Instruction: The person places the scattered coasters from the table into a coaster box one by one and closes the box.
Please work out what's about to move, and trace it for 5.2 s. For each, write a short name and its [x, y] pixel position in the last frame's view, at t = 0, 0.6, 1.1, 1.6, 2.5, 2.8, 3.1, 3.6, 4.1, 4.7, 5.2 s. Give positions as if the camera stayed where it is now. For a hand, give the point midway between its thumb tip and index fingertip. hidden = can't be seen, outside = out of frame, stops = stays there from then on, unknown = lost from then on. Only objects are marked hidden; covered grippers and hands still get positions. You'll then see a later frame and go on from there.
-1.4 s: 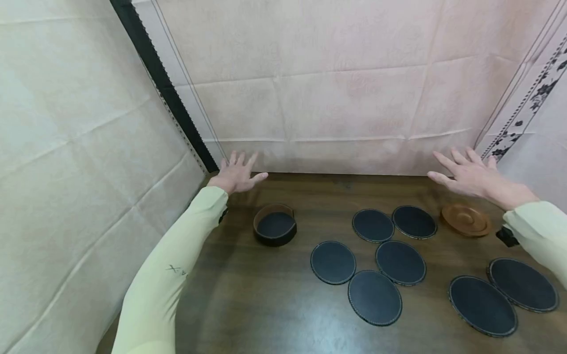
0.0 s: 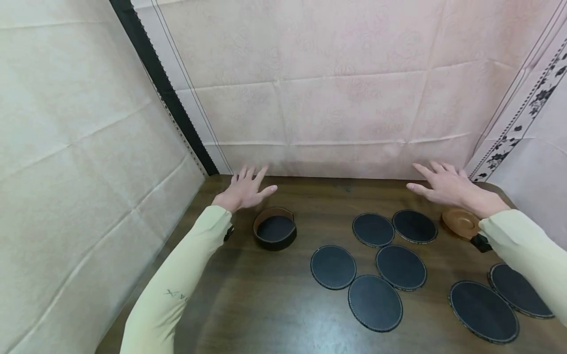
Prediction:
round black stitched coaster: [373, 230] [373, 230] [373, 230] [373, 230] [373, 230] [372, 231] [371, 235] [357, 225] [337, 211] [316, 204] [294, 210]
left hand: [270, 175] [267, 184] [269, 191] [267, 202] [269, 223] [268, 222] [267, 220] [269, 220] stops
right hand: [408, 174] [390, 181] [375, 191] [368, 202] [366, 220] [367, 219] [374, 218] [363, 208] [347, 199] [326, 195] [303, 199]

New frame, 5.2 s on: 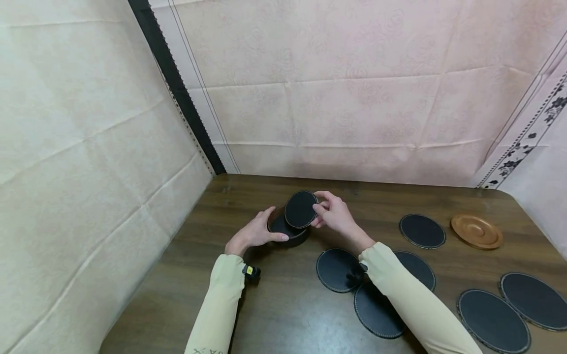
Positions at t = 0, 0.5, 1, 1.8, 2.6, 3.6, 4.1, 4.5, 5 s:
round black stitched coaster: [301, 210] [293, 217] [289, 225] stops
right hand: [311, 200] [301, 207] [298, 211] [327, 212] [369, 210] [415, 206] [420, 212] [422, 218] [425, 223]

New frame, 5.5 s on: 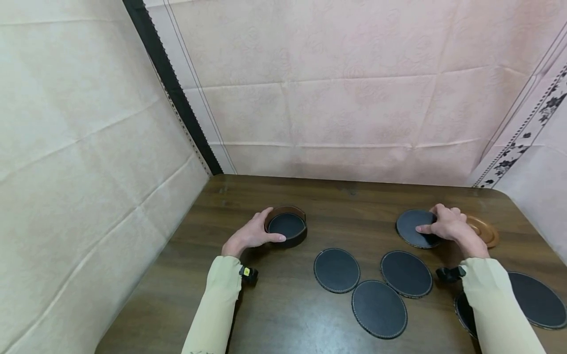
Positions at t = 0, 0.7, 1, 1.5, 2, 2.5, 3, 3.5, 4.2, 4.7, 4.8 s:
round black stitched coaster: [418, 229] [417, 225] [414, 223] [399, 218] [374, 218] [347, 213] [323, 208] [305, 210] [289, 218] stops
right hand: [423, 221] [423, 210] [418, 206] [400, 203] [378, 206] [354, 204] [332, 202] [315, 203] [297, 209] stops

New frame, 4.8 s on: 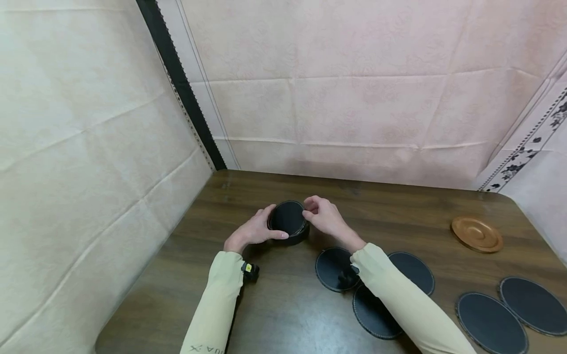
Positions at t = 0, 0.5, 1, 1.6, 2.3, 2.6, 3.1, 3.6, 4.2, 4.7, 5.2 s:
round black stitched coaster: [336, 269] [336, 269] [336, 269] [336, 269] [336, 269] [338, 269] [338, 267] [330, 256] [312, 230] [302, 216] [294, 214]
right hand: [301, 209] [307, 215] [317, 226] [327, 245] [333, 251] [336, 253] [337, 249] [329, 237] [319, 215] [312, 204] [305, 207]

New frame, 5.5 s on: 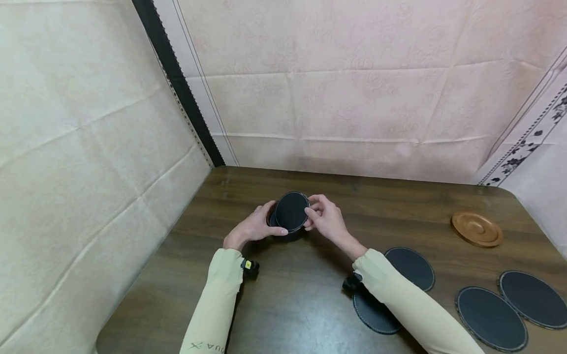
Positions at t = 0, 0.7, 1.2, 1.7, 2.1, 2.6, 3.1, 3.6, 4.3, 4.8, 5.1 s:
round black stitched coaster: [375, 310] [375, 310] [375, 310] [375, 310] [375, 310] [375, 310] [375, 310] [383, 307] [384, 304] [370, 288] [355, 271]
right hand: [304, 205] [303, 209] [316, 212] [340, 225] [350, 240] [357, 270] [365, 288] [368, 287] [370, 281] [359, 265] [353, 253]

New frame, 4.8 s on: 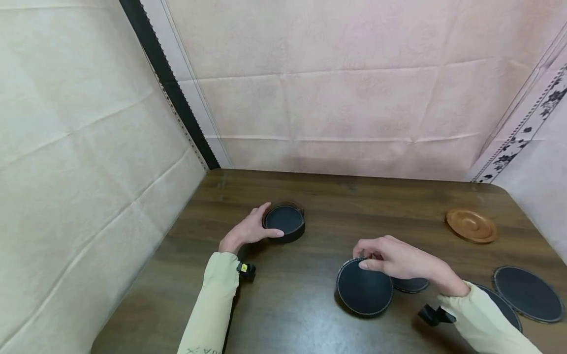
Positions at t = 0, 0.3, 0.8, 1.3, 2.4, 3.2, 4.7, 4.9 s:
round black stitched coaster: [365, 286] [350, 270] [328, 252] [312, 234] [289, 210] [285, 212] [284, 218] [284, 218]
right hand: [355, 264] [349, 252] [330, 233] [317, 216] [302, 203] [297, 208] [318, 225] [327, 226]

